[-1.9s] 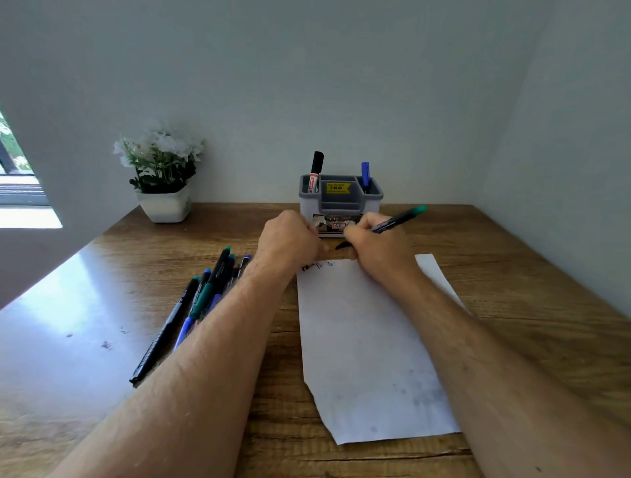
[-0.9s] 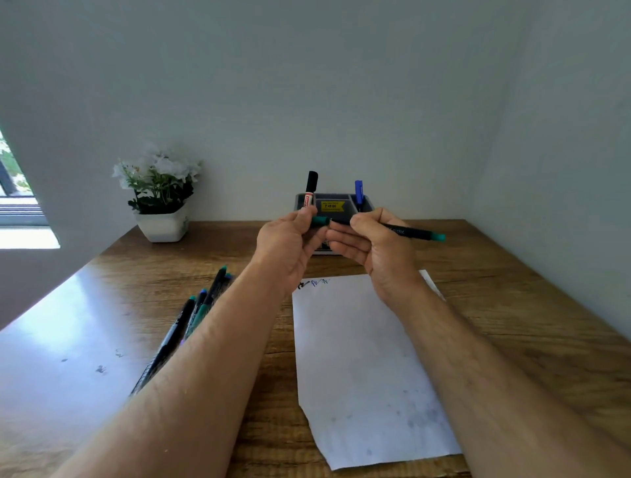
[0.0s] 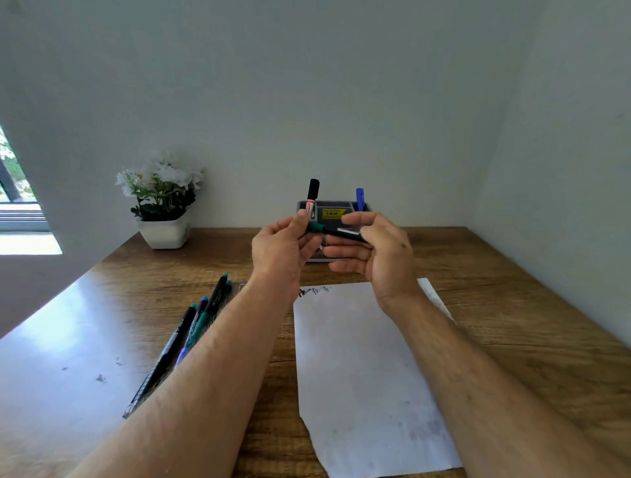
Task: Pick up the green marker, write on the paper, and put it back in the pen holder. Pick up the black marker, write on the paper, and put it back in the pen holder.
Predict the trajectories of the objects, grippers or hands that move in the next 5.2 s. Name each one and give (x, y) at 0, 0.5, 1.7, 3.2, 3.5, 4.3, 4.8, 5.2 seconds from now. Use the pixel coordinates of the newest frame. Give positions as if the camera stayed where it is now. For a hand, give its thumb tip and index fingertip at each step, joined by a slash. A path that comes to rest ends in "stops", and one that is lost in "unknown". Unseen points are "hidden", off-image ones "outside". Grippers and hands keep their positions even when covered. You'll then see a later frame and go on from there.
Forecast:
green marker: (350, 234) (327, 246) (304, 180) (304, 208) stops
black marker: hidden hidden hidden hidden (245, 343) (312, 265) (340, 223) (345, 234)
left hand: (304, 213)/(300, 220) (294, 213)/(290, 215) (305, 171)/(294, 156) (266, 294)/(248, 275) (278, 297)/(253, 285) (305, 239)/(302, 240) (316, 207)/(329, 204) (322, 196)/(327, 194)
right hand: (361, 225)/(341, 221) (326, 246)/(335, 250) (329, 255)/(327, 250) (331, 257)/(326, 257) (329, 257)/(324, 256) (294, 263)/(287, 241) (333, 224)/(330, 253) (334, 229)/(330, 227)

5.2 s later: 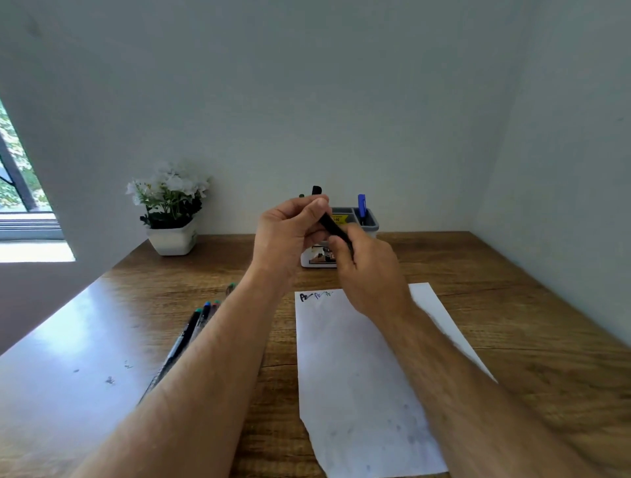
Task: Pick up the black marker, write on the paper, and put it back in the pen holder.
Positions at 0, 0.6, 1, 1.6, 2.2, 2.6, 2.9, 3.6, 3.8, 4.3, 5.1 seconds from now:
black marker: (345, 239) (349, 236) (364, 218) (374, 223) (374, 265) (369, 264) (365, 266) (366, 266) (364, 267) (367, 264) (382, 245)
left hand: (323, 203)/(327, 201) (329, 202)/(327, 203) (301, 193)/(301, 190) (301, 216)/(314, 206) (325, 272)/(327, 276) (321, 284)/(319, 281) (327, 284)/(319, 279) (327, 283)/(321, 279) (330, 284)/(321, 280) (319, 281)/(318, 276) (321, 265)/(323, 253)
right hand: (334, 235)/(331, 233) (338, 227)/(338, 240) (367, 217)/(351, 229) (371, 226)/(368, 212) (343, 270)/(341, 270) (335, 281)/(344, 288) (336, 281)/(345, 289) (330, 280)/(344, 288) (330, 280)/(341, 289) (336, 278)/(348, 279) (340, 239)/(337, 243)

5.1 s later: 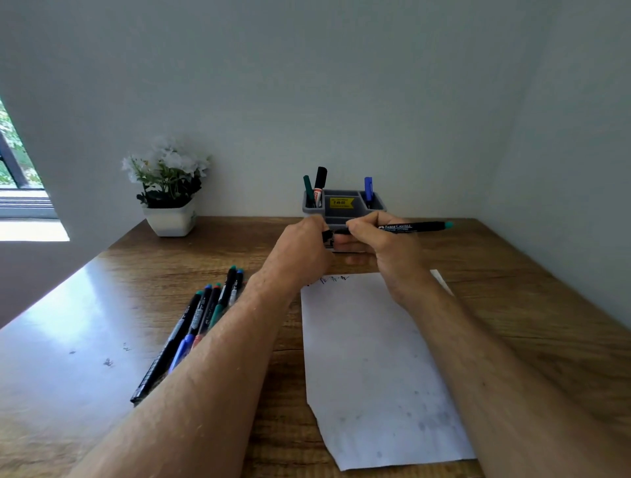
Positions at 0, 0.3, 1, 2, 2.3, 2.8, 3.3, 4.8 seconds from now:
black marker: (392, 229) (385, 230) (383, 226) (351, 228) (350, 227) (349, 223) (333, 207) hidden
left hand: (326, 248)/(328, 236) (328, 249)/(328, 237) (336, 245)/(332, 236) (304, 192)/(303, 194) (308, 196)/(307, 194) (312, 195)/(311, 191) (334, 191)/(313, 154) (360, 180)/(366, 170)
right hand: (348, 222)/(345, 226) (345, 226)/(342, 229) (343, 226)/(349, 225) (344, 230)/(352, 228) (347, 226)/(352, 231) (350, 219)/(355, 234) (346, 216)/(345, 232) (348, 254)/(354, 265)

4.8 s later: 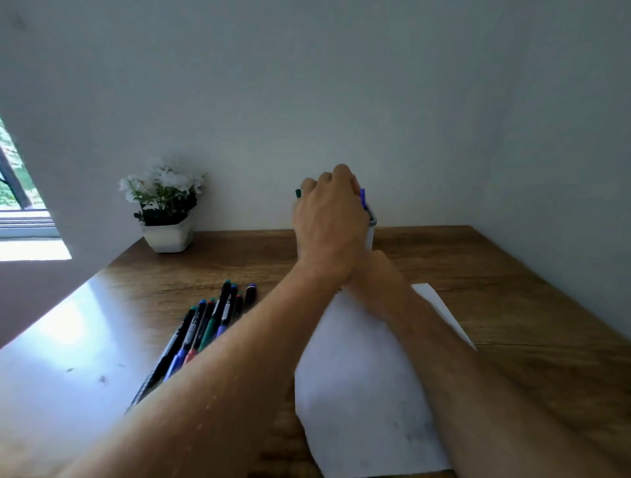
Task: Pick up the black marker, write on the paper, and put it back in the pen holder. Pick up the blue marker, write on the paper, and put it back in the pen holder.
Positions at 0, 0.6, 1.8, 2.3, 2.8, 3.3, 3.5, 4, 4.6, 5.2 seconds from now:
thick blue marker: (248, 300) hidden hidden (281, 236) (348, 222) (343, 229) (345, 229) (344, 240) (365, 224) (401, 207)
bunch of markers: (190, 333) (196, 340) (227, 288) stops
left hand: (346, 194)/(352, 183) (263, 299)/(256, 270) (286, 265)/(278, 262) (290, 242)/(274, 255) (342, 219)/(334, 215) (316, 194)/(323, 208) (323, 194)/(328, 207) (324, 206)/(333, 215) (289, 190)/(302, 192) (293, 223)/(312, 204)
right hand: (339, 265)/(345, 276) (330, 260)/(332, 290) (334, 253)/(336, 284) (332, 253)/(334, 282) (351, 227)/(358, 202) (343, 232)/(344, 219) (337, 226)/(337, 221) (333, 233)/(332, 237) (353, 215)/(346, 219) (374, 215)/(370, 209)

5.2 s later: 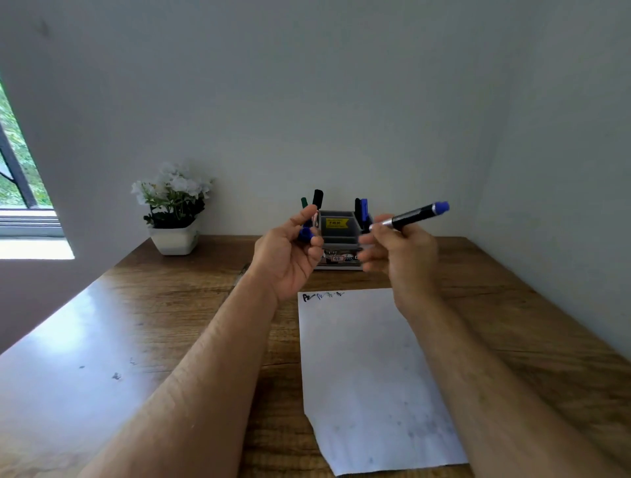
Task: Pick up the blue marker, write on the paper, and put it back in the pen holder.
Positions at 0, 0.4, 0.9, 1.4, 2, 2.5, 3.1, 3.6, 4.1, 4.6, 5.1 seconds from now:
thick blue marker: (404, 219) (381, 263) (375, 267) (376, 267) (379, 266) (387, 244) (363, 248) (344, 250) (341, 250) (344, 246) (335, 212)
left hand: (300, 230)/(319, 213) (320, 262)/(337, 262) (309, 262)/(327, 261) (310, 263)/(328, 261) (312, 264)/(327, 262) (315, 246)/(320, 251) (319, 244)/(324, 251) (306, 228)/(309, 234) (305, 226)/(310, 229) (331, 232)/(315, 221) (345, 207)/(318, 174)
right hand: (379, 225)/(375, 220) (359, 274)/(363, 279) (352, 276)/(361, 282) (353, 278)/(363, 282) (357, 273)/(367, 279) (354, 246)/(356, 238) (364, 242)/(352, 243) (343, 257)/(348, 247) (340, 255)/(346, 252) (345, 248)/(348, 249) (372, 227)/(376, 231)

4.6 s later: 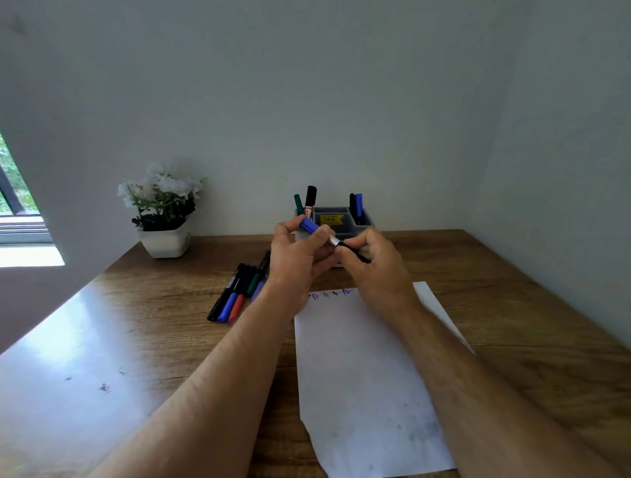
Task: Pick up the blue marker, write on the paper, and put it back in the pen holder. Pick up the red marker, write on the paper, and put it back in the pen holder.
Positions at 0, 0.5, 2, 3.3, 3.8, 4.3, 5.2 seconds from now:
thick blue marker: (338, 243) (328, 209) (321, 204) (346, 213) stops
red marker: (243, 295) (243, 295) hidden hidden hidden hidden (335, 233)
left hand: (325, 229)/(308, 218) (339, 203)/(309, 170) (315, 192)/(311, 195) (280, 265)/(281, 257) (285, 267)/(288, 260) (292, 243)/(287, 223) (314, 209)/(332, 215)
right hand: (340, 246)/(343, 246) (367, 223)/(372, 227) (355, 227)/(360, 254) (351, 222)/(356, 255) (347, 225)/(353, 253) (346, 231)/(352, 242) (343, 248)/(337, 244)

